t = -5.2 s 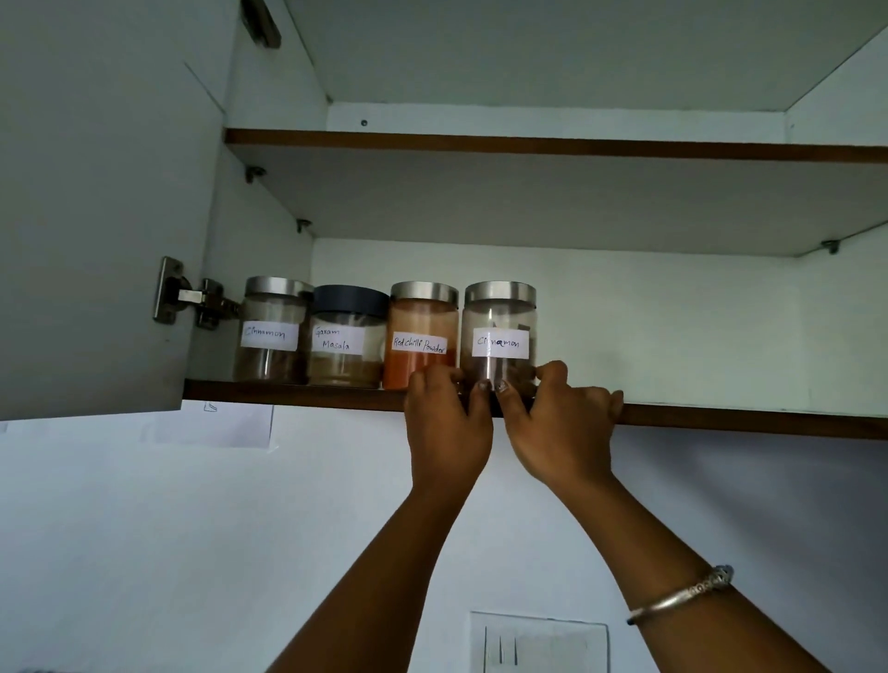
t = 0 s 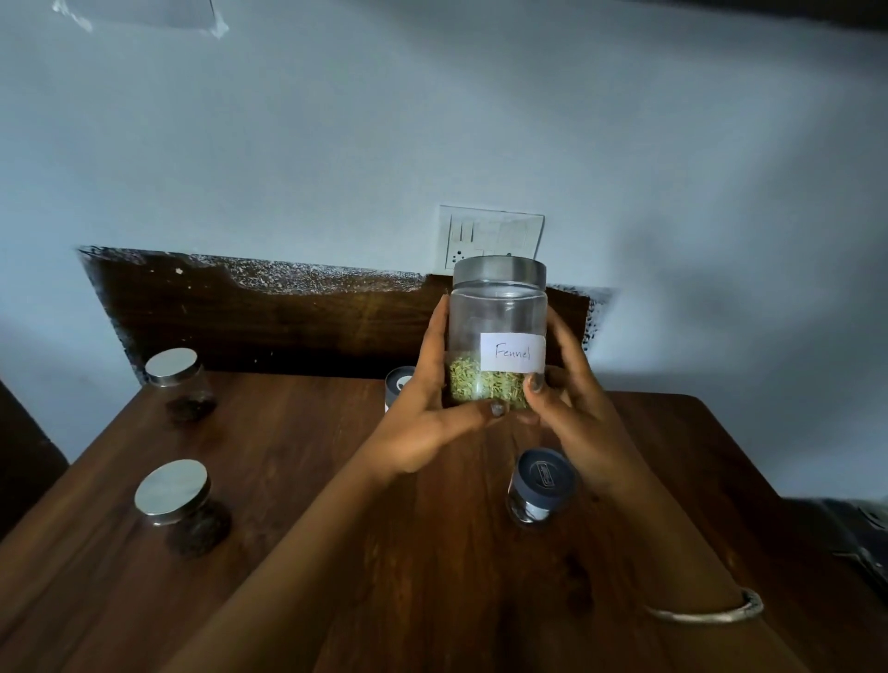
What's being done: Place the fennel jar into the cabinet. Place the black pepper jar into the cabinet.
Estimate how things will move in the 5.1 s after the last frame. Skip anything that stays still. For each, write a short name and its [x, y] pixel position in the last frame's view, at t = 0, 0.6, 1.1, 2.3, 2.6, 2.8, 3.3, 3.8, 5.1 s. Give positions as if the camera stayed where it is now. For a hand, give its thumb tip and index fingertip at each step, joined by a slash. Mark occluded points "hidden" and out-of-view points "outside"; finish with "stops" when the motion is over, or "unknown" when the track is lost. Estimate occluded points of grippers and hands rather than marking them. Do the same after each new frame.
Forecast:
steel-lidded fennel jar: [497, 333] [500, 321] [533, 202] outside outside stops
gray-lidded black pepper jar: [538, 488] [538, 488] [538, 488] [538, 488] [538, 488] [538, 488] [538, 488] [538, 488] [547, 448]
left hand: [501, 401]/[461, 293] [504, 399]/[458, 277] [518, 288]/[475, 154] outside outside outside [538, 157]/[547, 76] [525, 442]/[511, 391] [560, 464]/[509, 409]

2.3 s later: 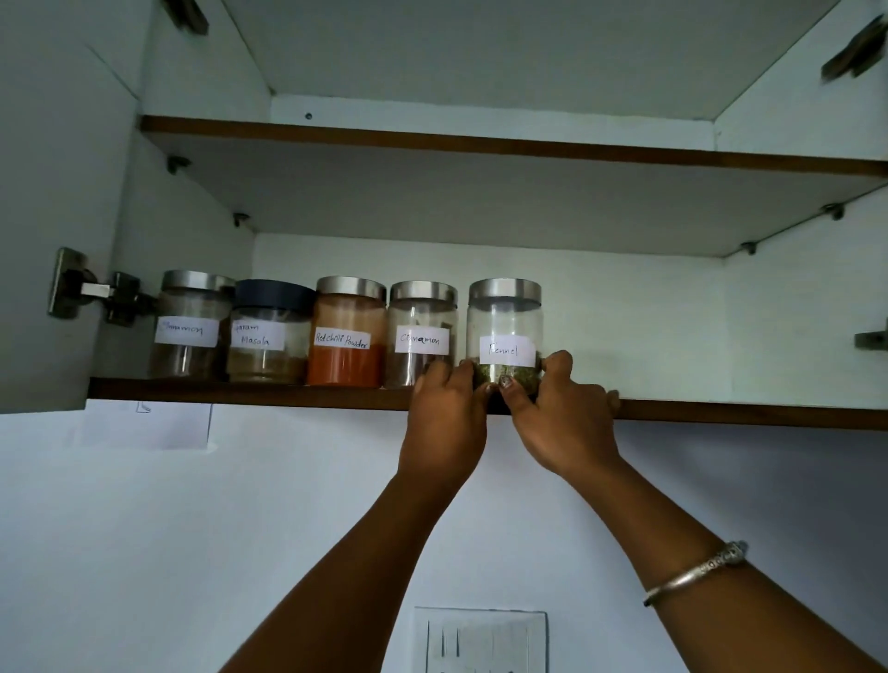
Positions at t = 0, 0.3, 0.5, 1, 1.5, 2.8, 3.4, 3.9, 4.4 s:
left hand: [482, 383]/[475, 364] [467, 381]/[466, 370] [467, 392]/[470, 371] [505, 640]/[500, 529] outside outside outside unknown
right hand: [507, 377]/[541, 371] [502, 380]/[535, 386] [497, 388]/[534, 396] [495, 590]/[534, 482] outside outside outside outside unknown

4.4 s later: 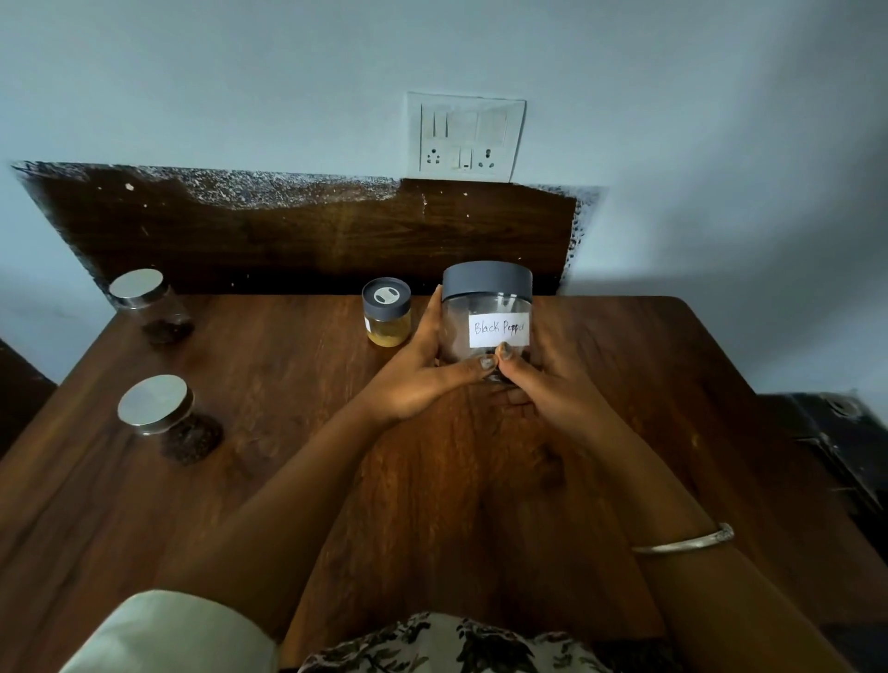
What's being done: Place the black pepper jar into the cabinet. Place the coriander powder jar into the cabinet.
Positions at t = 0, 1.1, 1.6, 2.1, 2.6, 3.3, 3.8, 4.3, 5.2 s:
gray-lidded black pepper jar: [487, 319] [532, 255] outside outside outside outside outside stops
left hand: [483, 368]/[451, 286] [519, 312]/[464, 208] outside outside outside outside outside [430, 194]/[426, 131] [376, 338]/[363, 284]
right hand: [496, 355]/[495, 320] [529, 319]/[580, 226] [647, 19]/outside outside outside outside outside [421, 183]/[433, 102] [394, 330]/[398, 281]

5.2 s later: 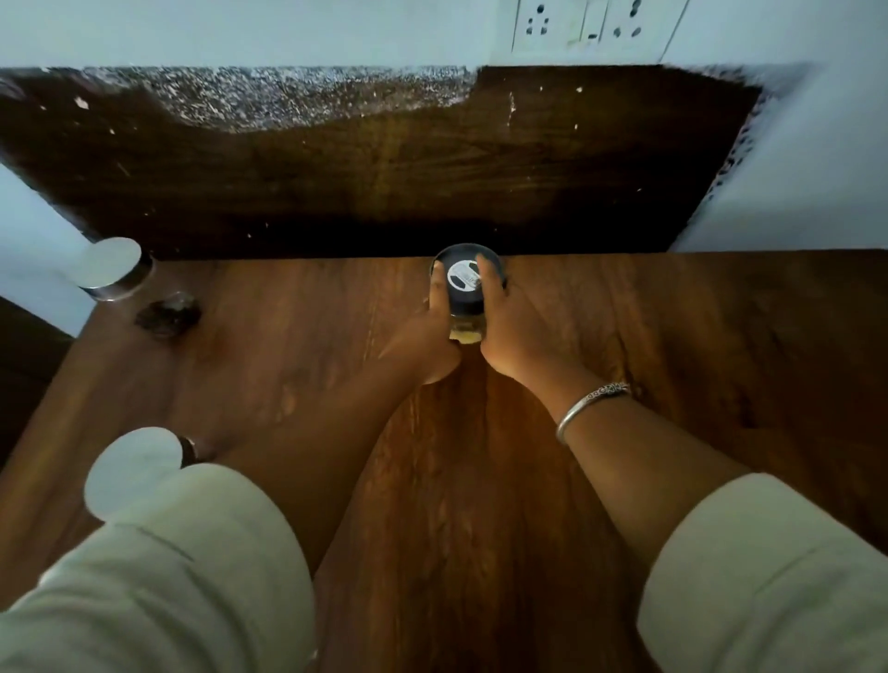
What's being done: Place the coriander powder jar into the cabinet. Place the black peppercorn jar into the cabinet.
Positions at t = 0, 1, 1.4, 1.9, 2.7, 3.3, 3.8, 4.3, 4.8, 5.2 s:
gray-lidded coriander powder jar: [468, 294] [835, 411] hidden hidden hidden hidden hidden hidden hidden hidden
left hand: [452, 340]/[431, 257] [680, 392]/[589, 230] [816, 504]/[671, 250] outside/[671, 181] unknown
right hand: [477, 325]/[484, 250] [714, 336]/[698, 235] outside/[734, 310] outside unknown

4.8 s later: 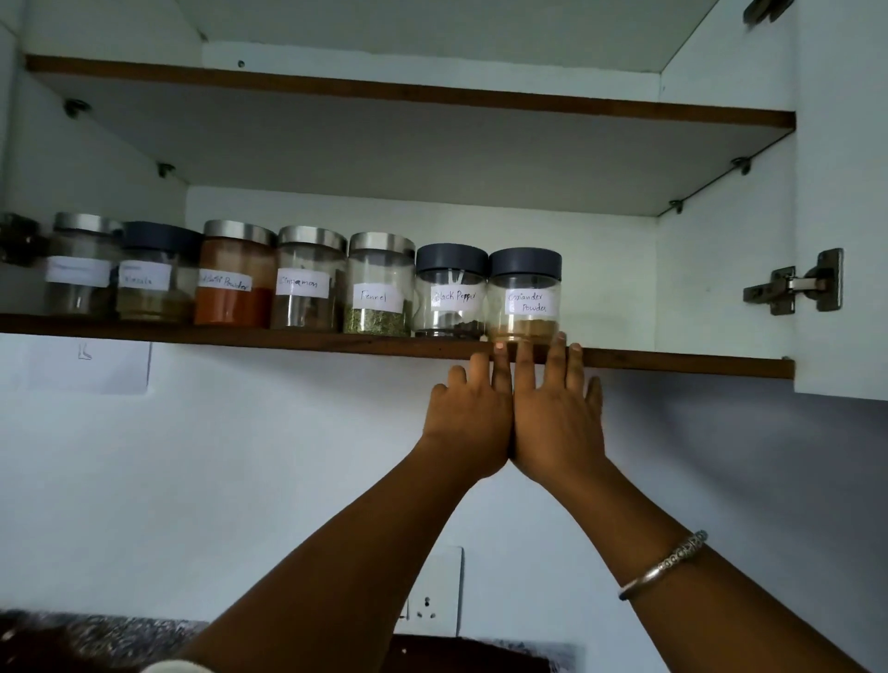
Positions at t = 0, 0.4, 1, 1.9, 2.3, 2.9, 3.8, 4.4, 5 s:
steel-lidded black peppercorn jar: hidden hidden hidden outside outside outside outside outside [560, 587]
left hand: [507, 420]/[496, 338] [304, 595]/[314, 476] outside outside outside outside unknown
right hand: [493, 421]/[525, 334] [291, 577]/[330, 475] outside outside outside outside outside unknown

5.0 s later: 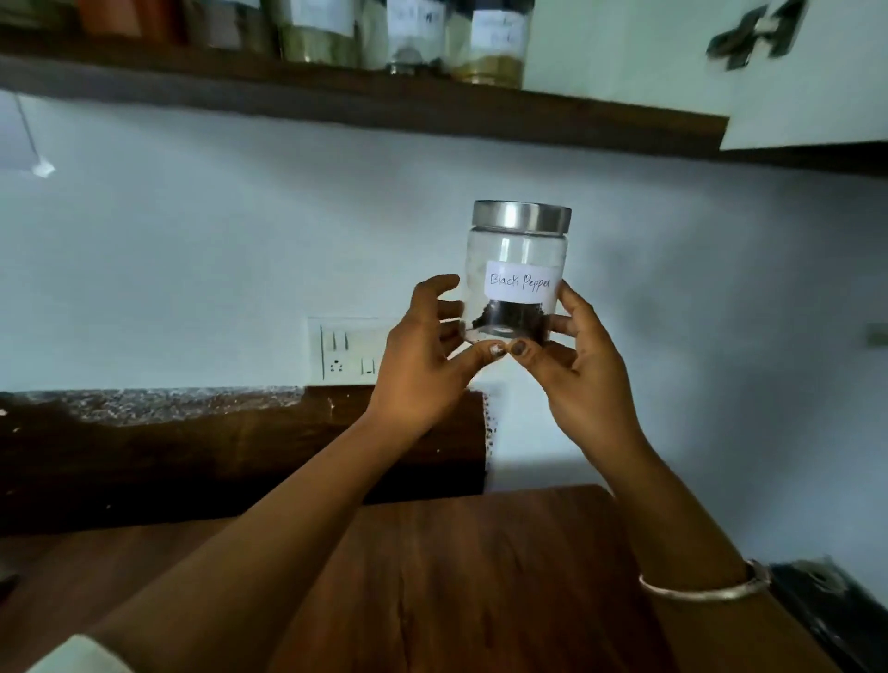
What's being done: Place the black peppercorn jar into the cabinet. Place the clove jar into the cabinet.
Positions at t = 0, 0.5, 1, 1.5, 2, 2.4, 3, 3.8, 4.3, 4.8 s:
steel-lidded black peppercorn jar: [515, 272] [606, 23] [583, 31] [568, 33] [563, 32] [563, 32] hidden hidden hidden hidden
steel-lidded clove jar: outside outside outside outside outside outside outside outside [65, 488] [252, 486]
left hand: [502, 341]/[462, 274] [588, 113]/[565, 49] [570, 106]/[559, 36] [561, 121]/[559, 88] [521, 190]/[533, 92] [306, 276]/[284, 195] outside outside [97, 525]/outside [254, 520]/[217, 445]
right hand: [508, 338]/[552, 277] [592, 104]/[645, 41] [577, 76]/[611, 52] [572, 78]/[589, 90] [517, 140]/[535, 105] [286, 248]/[290, 191] outside outside/[12, 524] [44, 494]/[94, 464] [247, 505]/[257, 473]

